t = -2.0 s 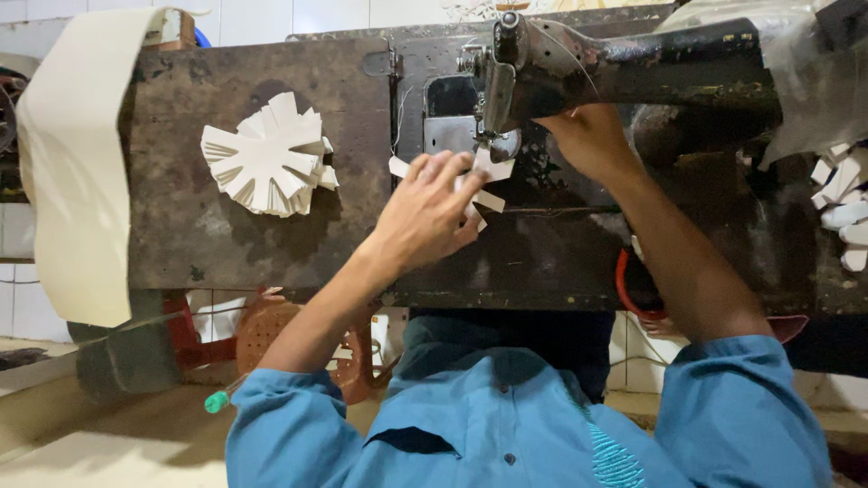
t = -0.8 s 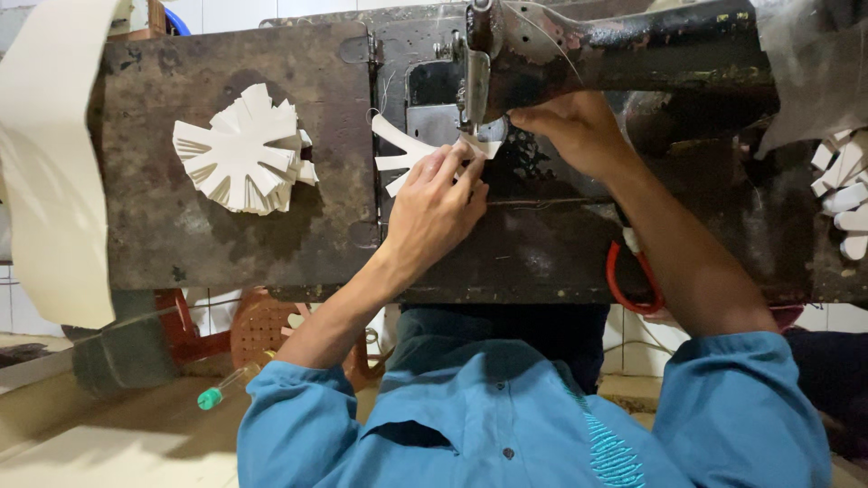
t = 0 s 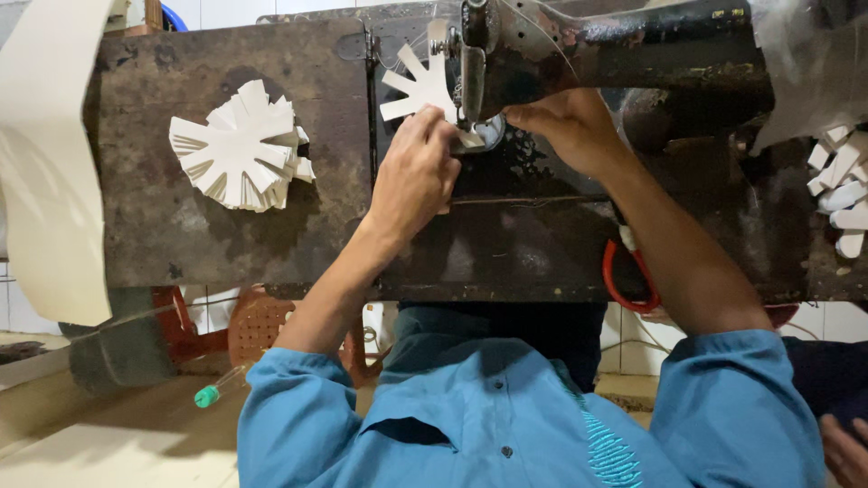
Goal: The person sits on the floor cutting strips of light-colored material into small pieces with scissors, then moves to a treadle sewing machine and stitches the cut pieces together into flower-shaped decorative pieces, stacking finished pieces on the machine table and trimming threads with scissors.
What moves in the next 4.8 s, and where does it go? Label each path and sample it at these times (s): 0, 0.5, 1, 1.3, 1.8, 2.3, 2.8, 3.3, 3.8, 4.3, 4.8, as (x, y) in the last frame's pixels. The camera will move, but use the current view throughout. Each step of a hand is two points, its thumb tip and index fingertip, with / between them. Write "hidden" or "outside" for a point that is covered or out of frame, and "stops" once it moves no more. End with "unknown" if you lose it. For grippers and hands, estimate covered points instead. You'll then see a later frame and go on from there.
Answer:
white flower-shaped cut piece: (434, 92) (442, 75) (407, 109) (443, 163) (473, 170) (477, 164) (475, 152) (453, 146) (450, 110) (448, 96) (443, 81)
left hand: (453, 153)/(452, 125) (464, 143)/(455, 108) (459, 162)/(441, 122) (470, 191)/(448, 151) (482, 195)/(465, 158) (482, 209)/(503, 172) (498, 200)/(503, 160) (491, 186)/(473, 165) (441, 147)/(442, 106) (461, 140)/(455, 104) (455, 135)/(454, 105)
right hand: (515, 117)/(515, 125) (513, 117)/(514, 126) (512, 117)/(512, 119) (514, 117)/(508, 110) (514, 117)/(516, 120) (515, 118)/(510, 118) (514, 119)/(509, 115) stops

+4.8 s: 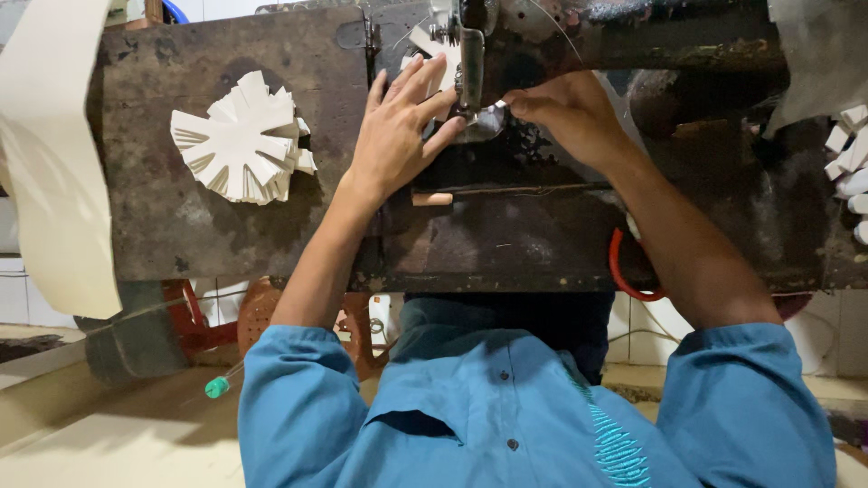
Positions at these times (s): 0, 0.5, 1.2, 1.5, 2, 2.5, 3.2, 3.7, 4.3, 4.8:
white flower-shaped cut piece: (445, 68) (440, 141) (475, 156) (475, 159) (469, 156) (471, 145) (467, 130) (455, 122) (453, 100) (449, 80)
left hand: (458, 124)/(456, 93) (483, 197)/(452, 148) (501, 198)/(490, 163) (494, 204)/(485, 169) (487, 194)/(487, 162) (509, 196)/(507, 156) (514, 187)/(499, 150) (472, 177)/(465, 151) (456, 136)/(447, 96) (465, 130)/(468, 85)
right hand: (517, 107)/(508, 97) (518, 105)/(528, 117) (519, 101)/(516, 95) (516, 101)/(524, 115) (515, 102)/(525, 121) (516, 105)/(513, 110) (512, 105)/(506, 100) (513, 104)/(511, 113) (510, 108)/(503, 104) (509, 103)/(504, 107)

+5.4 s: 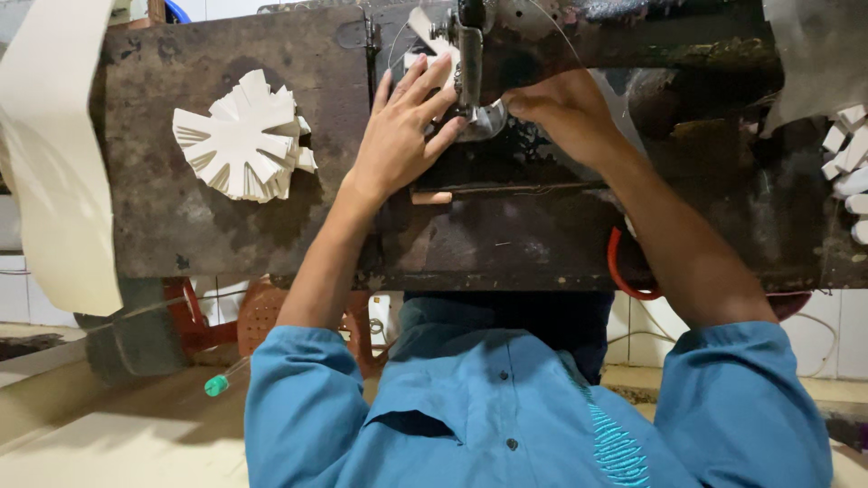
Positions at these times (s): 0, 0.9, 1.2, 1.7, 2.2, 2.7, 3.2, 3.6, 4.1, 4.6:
white flower-shaped cut piece: (442, 65) (465, 152) (465, 145) (462, 132) (454, 122) (454, 111) (454, 98) (450, 100) (462, 95) (461, 94)
left hand: (458, 124)/(457, 90) (506, 194)/(485, 151) (496, 187)/(499, 154) (500, 183)/(499, 147) (500, 185)/(481, 159) (440, 162)/(438, 130) (433, 120)/(450, 89) (462, 133)/(454, 97) (470, 125)/(457, 94) (465, 126)/(458, 93)
right hand: (514, 105)/(507, 100) (512, 105)/(522, 119) (512, 107)/(512, 109) (514, 107)/(510, 110) (511, 107)/(506, 94) (513, 107)/(507, 100) (510, 105)/(504, 103) (523, 95)/(514, 92) (546, 79)/(531, 80) (536, 82)/(518, 75)

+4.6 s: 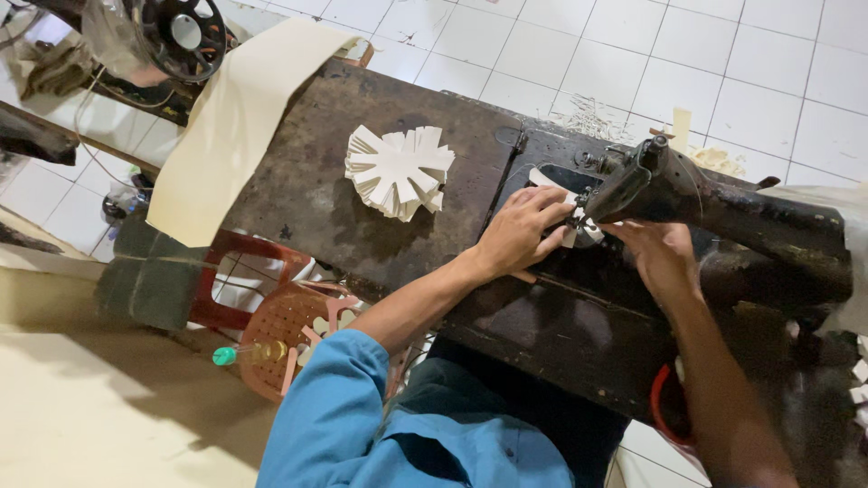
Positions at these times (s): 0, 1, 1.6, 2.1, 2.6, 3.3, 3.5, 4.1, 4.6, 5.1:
red-handled scissors: (673, 386) (673, 386) (673, 386) (673, 386) (673, 386) (689, 365) (687, 361) (570, 316) (559, 270) (629, 374)
left hand: (564, 232)/(570, 207) (568, 232)/(573, 205) (566, 237)/(571, 201) (532, 182)/(531, 149) (539, 158)/(546, 141) (523, 162)/(535, 153) (526, 158)/(531, 148) (531, 153)/(541, 149) (534, 160)/(546, 154) (564, 92)/(535, 22)
right hand: (627, 226)/(613, 216) (622, 227)/(614, 225) (631, 245)/(614, 238) (603, 229)/(603, 220) (603, 223)/(601, 225) (673, 378)/(715, 360) (675, 372)/(730, 355) (596, 337)/(548, 297) (598, 267)/(532, 250) (604, 360)/(633, 344)

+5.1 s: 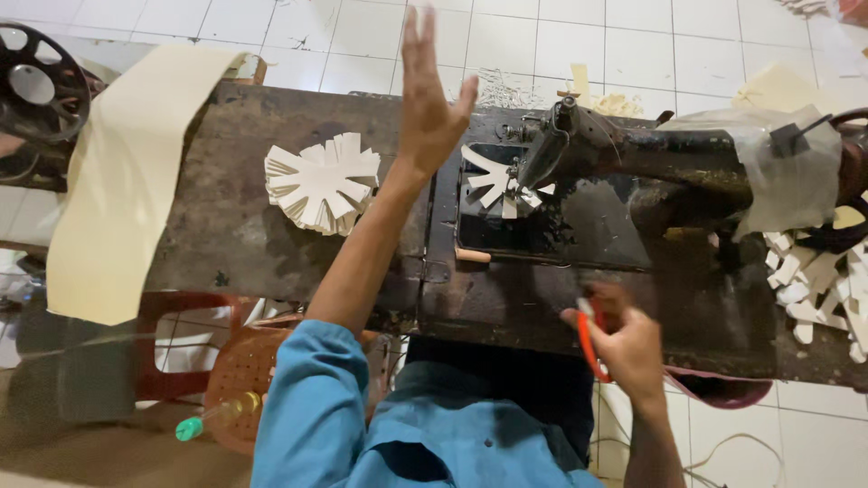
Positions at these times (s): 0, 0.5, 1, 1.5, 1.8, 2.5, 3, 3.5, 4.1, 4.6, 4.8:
red-handled scissors: (594, 320) (635, 269) (634, 268) (646, 272) (656, 278) (663, 291) stops
stack of white flower-shaped pieces: (321, 183) (321, 183) (320, 175) (283, 162) stops
left hand: (469, 71)/(423, 7) (434, 215)/(424, 189) (380, 203)/(360, 152) (437, 193)/(414, 144) (504, 204)/(501, 178) (500, 216)/(499, 179) (500, 218)/(501, 181) (501, 215)/(502, 179) stops
right hand: (569, 314)/(590, 292) (615, 273)/(644, 250) (619, 272)/(644, 248) (630, 288)/(659, 278) (647, 286)/(676, 277) (549, 184)/(557, 148) (548, 178)/(553, 179) (547, 191)/(553, 204) (546, 192)/(562, 213) (540, 196)/(559, 218) (532, 200)/(533, 189)

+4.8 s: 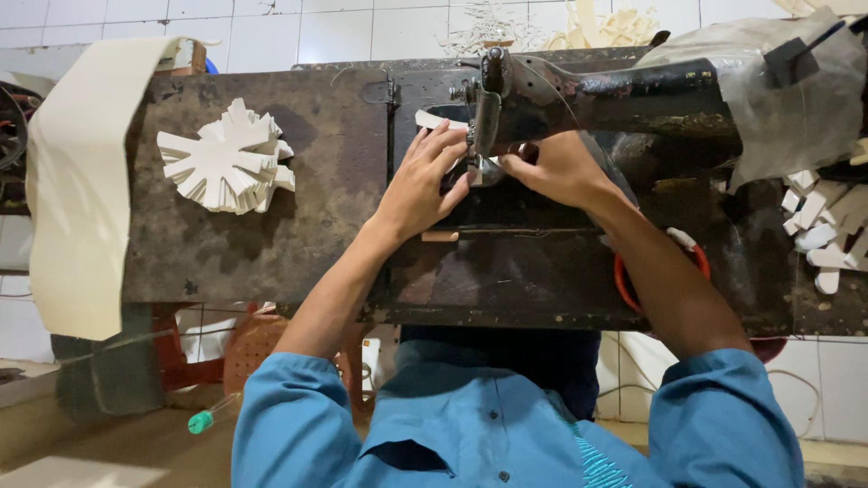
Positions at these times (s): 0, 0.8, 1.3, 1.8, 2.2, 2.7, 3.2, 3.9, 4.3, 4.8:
right hand: (504, 163)/(507, 149) (498, 160)/(496, 150) (529, 101)/(506, 142) (530, 95)/(509, 136) (514, 319)/(479, 298) (507, 320)/(500, 322) (543, 223)/(523, 208) (520, 142)/(515, 155) (547, 153)/(517, 153) (526, 350)/(536, 323)

